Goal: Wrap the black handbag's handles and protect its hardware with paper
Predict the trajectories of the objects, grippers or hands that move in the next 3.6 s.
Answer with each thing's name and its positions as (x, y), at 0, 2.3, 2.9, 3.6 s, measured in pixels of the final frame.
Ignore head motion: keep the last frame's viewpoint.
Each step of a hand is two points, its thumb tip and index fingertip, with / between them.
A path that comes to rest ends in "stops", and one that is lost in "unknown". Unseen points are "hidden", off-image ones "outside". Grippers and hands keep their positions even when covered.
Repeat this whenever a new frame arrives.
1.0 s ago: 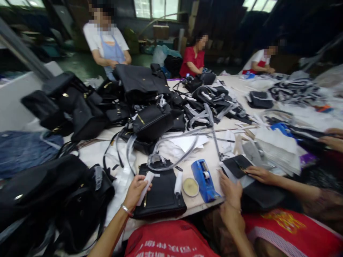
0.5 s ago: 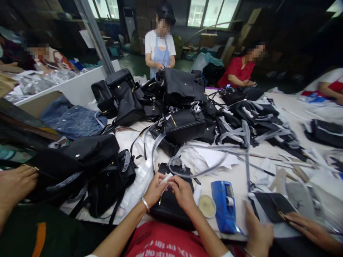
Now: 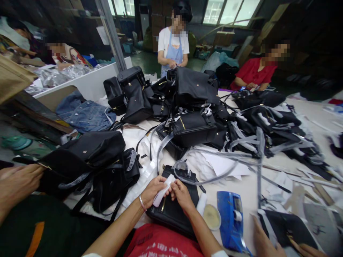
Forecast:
left hand: (167, 184)/(167, 182) (170, 192)/(167, 191) (166, 196)/(167, 189) (164, 185)/(166, 189)

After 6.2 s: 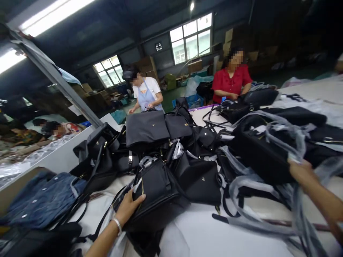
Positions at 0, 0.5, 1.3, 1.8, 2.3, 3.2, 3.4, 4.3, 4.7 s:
black handbag with gold zipper: (156, 191) (147, 196) outside outside outside outside stops
left hand: (142, 193)/(135, 187) (130, 203)/(130, 201) outside outside outside outside outside outside outside

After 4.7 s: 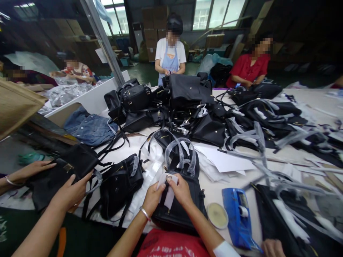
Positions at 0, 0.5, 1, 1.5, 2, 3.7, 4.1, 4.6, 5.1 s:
left hand: (165, 185)/(168, 181) (169, 185)/(171, 180) (165, 183)/(168, 180) (167, 184)/(171, 181) (170, 185)/(173, 184) (178, 192)/(174, 185) (178, 192)/(174, 184) (174, 188)/(171, 184) (170, 183)/(169, 180)
right hand: (170, 179)/(171, 182) (172, 179)/(173, 182) (174, 182)/(170, 180) (170, 179)/(174, 183) (174, 182)/(175, 185) (299, 251)/(290, 239) (297, 247)/(285, 243) (194, 202)/(190, 202) (175, 181)/(176, 175)

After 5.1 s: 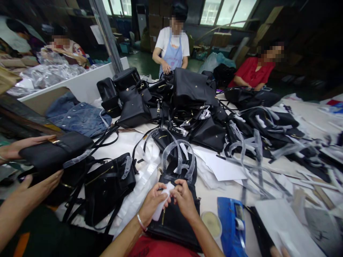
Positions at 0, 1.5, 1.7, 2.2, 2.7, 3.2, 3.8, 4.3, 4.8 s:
white wrapping paper piece: hidden hidden hidden hidden hidden hidden hidden (203, 163) (210, 176)
left hand: (167, 194)/(165, 190) (165, 205)/(166, 199) (165, 205)/(165, 202) (166, 207)/(165, 203) (166, 204)/(165, 204) (166, 211)/(168, 200) (164, 196)/(167, 202) (168, 192)/(168, 201) (164, 196)/(163, 193)
right hand: (173, 191)/(174, 184) (156, 218)/(164, 196) (212, 236)/(210, 221) outside unknown

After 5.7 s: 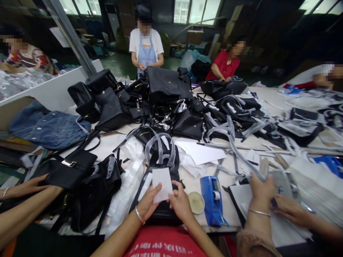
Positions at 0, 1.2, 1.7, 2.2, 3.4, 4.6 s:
white wrapping paper piece: (162, 184) (183, 191) (181, 187) (179, 184) (189, 190) (195, 193)
left hand: (159, 181)/(165, 179) (184, 191)/(188, 189) unknown
right hand: (173, 193)/(174, 183) (189, 179)/(188, 179) unknown

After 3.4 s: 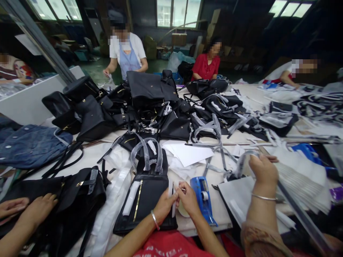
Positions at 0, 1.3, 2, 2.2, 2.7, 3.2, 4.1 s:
white wrapping paper piece: (173, 196) (179, 198) (182, 197) (186, 204) (186, 203) (179, 206) (179, 210)
left hand: (178, 192)/(181, 194) (184, 200)/(185, 195) (182, 201)/(185, 195) (181, 209)/(188, 196) (182, 215)/(189, 199) (186, 205)/(184, 206) (186, 208)/(183, 209)
right hand: (178, 187)/(178, 190) (185, 191)/(185, 196) (187, 197)/(188, 202) (188, 198)/(189, 204) (193, 201)/(191, 202) (212, 211)/(211, 209) (220, 239)/(218, 244)

